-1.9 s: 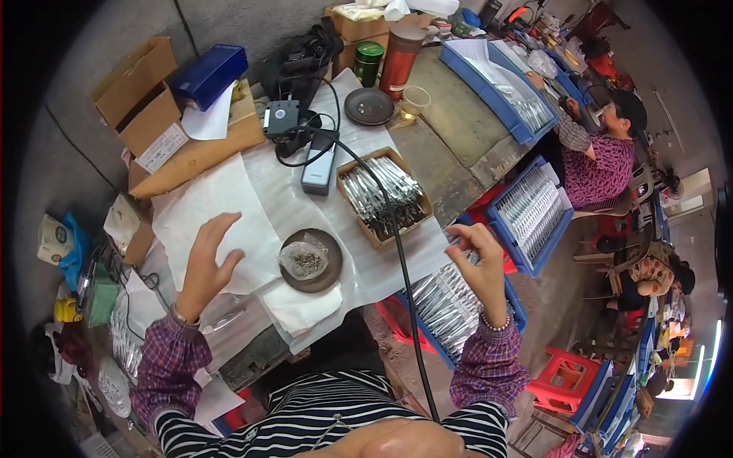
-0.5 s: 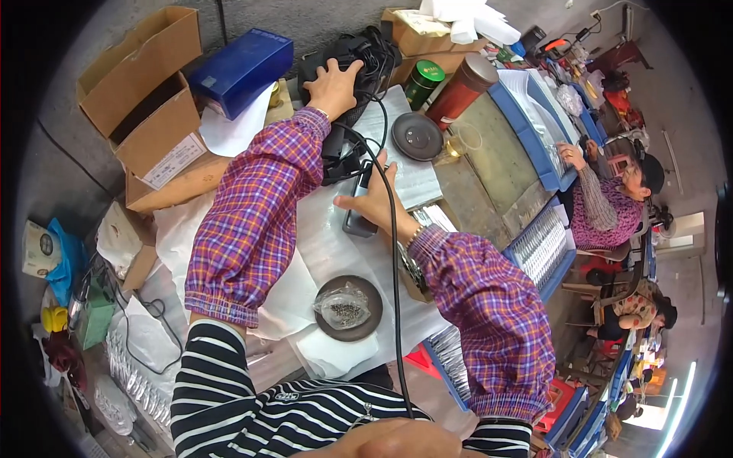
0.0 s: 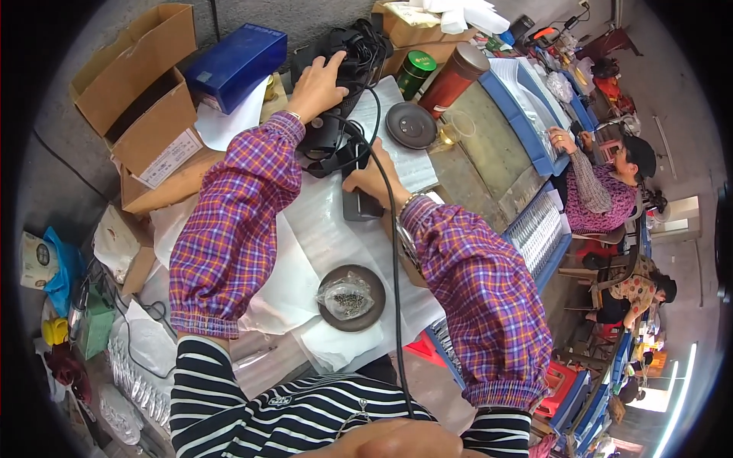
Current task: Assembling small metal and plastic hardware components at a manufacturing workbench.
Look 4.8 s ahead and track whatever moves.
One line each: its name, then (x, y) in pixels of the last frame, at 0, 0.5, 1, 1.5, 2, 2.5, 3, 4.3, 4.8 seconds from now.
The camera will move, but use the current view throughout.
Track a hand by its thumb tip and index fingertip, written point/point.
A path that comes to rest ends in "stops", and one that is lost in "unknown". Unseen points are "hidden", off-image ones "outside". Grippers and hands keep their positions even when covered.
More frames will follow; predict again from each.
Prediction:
grey rectangular power bank: (362, 192) (391, 137) (429, 147) (460, 161) (460, 169) (468, 179) (458, 183) stops
small dark electronic box with strap: (322, 133) (322, 133) (324, 126) (352, 127) (341, 135) (364, 143) stops
left hand: (341, 87)/(343, 51) (315, 76)/(322, 66) (345, 171)/(340, 132) (368, 118)/(373, 108) (339, 150)/(346, 107) (364, 160)/(368, 120) stops
right hand: (348, 187)/(371, 145) (384, 144)/(388, 95) (429, 164)/(420, 106) (458, 171)/(447, 116) (458, 179)/(450, 124) (466, 190)/(463, 140) (459, 195)/(455, 148) (466, 210)/(484, 184) (461, 207)/(479, 187)

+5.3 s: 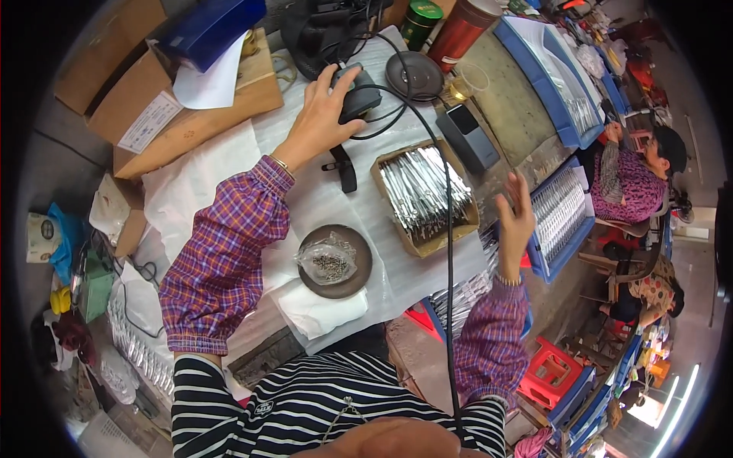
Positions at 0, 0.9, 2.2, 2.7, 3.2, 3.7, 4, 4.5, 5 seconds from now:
left hand: (362, 123)/(361, 71) (350, 137)/(347, 122) unknown
right hand: (499, 200)/(520, 178) (480, 330)/(480, 303) (485, 324)/(513, 261) (425, 318)/(427, 297) (390, 317)/(387, 313) (394, 303)/(389, 307) (379, 262)/(377, 266) (388, 257)/(390, 255) (391, 276)/(395, 267)

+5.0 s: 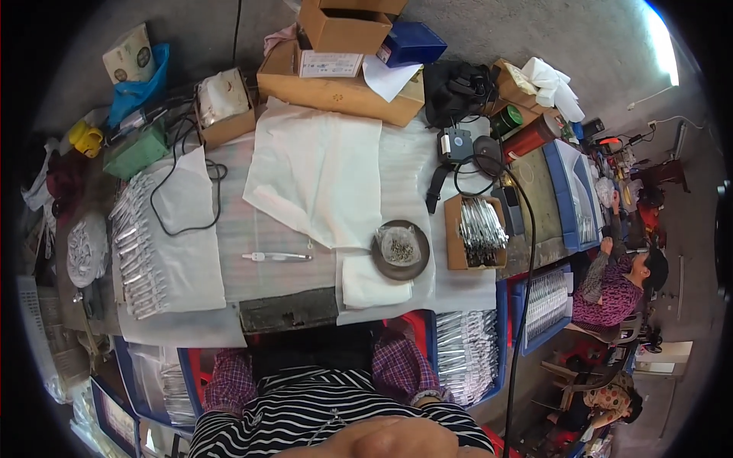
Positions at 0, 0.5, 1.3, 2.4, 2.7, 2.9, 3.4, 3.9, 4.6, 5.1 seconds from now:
metal drawing compass with white head: (276, 256) (276, 256) (276, 256) (276, 256) (276, 256) (269, 251) (250, 263) (315, 358) stops
left hand: (270, 258)/(271, 247) (243, 337)/(239, 324) (306, 378)/(312, 362) outside outside outside (267, 425)/(277, 401) (311, 366)/(315, 352) stops
right hand: (391, 305)/(395, 300) (380, 323)/(379, 316) (333, 359)/(322, 345) (474, 457)/outside (315, 297)/(308, 282) (275, 258)/(273, 248) (256, 274)/(257, 263) (317, 364)/(310, 335) (328, 368)/(324, 354) (327, 367)/(324, 353)

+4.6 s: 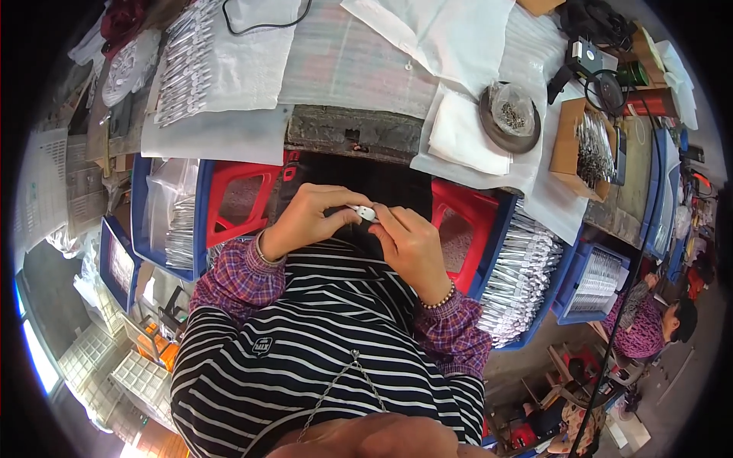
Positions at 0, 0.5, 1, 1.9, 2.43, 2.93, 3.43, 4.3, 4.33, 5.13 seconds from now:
metal drawing compass with white head: (369, 214) (370, 212) (386, 218) (404, 230) (407, 229) (415, 223) (418, 220) (421, 218) (423, 219) (417, 213)
left hand: (357, 218)/(367, 202) (358, 214)/(367, 199) (375, 220)/(388, 194) (493, 111)/(506, 113) (503, 111)/(505, 113) (498, 126)/(507, 121) (408, 214)/(413, 210) (411, 208)/(417, 207) (411, 208)/(417, 208) (404, 202)/(410, 193)
right hand: (374, 230)/(377, 208) (373, 228)/(377, 207) (388, 228)/(392, 212) (397, 238)/(399, 224) (401, 235)/(401, 224) (412, 229)/(411, 214) (416, 225)/(415, 212) (414, 230)/(416, 218) (416, 230)/(417, 217) (410, 227)/(413, 220)

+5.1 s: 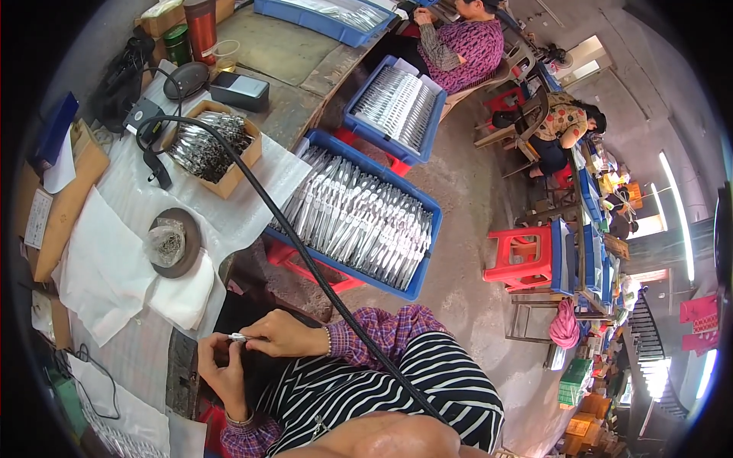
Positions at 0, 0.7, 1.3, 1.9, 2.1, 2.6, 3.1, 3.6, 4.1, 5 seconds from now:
metal drawing compass with white head: (243, 337) (243, 341) (242, 341) (244, 342) (244, 343) (245, 342) (249, 343) (251, 348) stops
left hand: (234, 343)/(225, 340) (239, 343)/(229, 335) (240, 344)/(231, 335) (242, 345)/(233, 336) (242, 347)/(233, 337) (231, 346)/(225, 338) (220, 350)/(221, 351) (220, 352)/(221, 353) (216, 353)/(220, 346) (220, 353)/(221, 355)

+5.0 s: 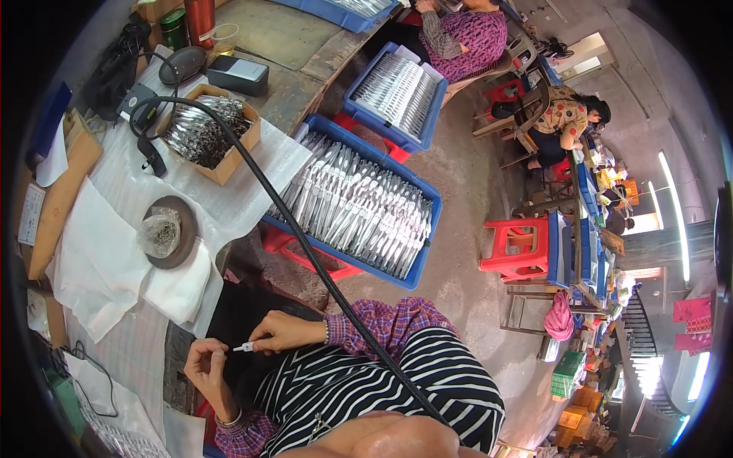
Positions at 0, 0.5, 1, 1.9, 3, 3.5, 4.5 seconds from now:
metal drawing compass with white head: (252, 346) (252, 346) (252, 347) (253, 348) (254, 349) (263, 345) (269, 336)
left hand: (219, 348)/(219, 350) (220, 344)/(218, 343) (220, 344)/(220, 343) (218, 347)/(218, 346) (217, 348)/(217, 342) (211, 348)/(210, 343) (162, 240)/(164, 234)
right hand: (255, 348)/(253, 347) (255, 348)/(253, 347) (255, 348)/(254, 349) (255, 350)/(255, 351) (257, 351)/(255, 352) (264, 347)/(260, 347) (269, 340)/(263, 340)

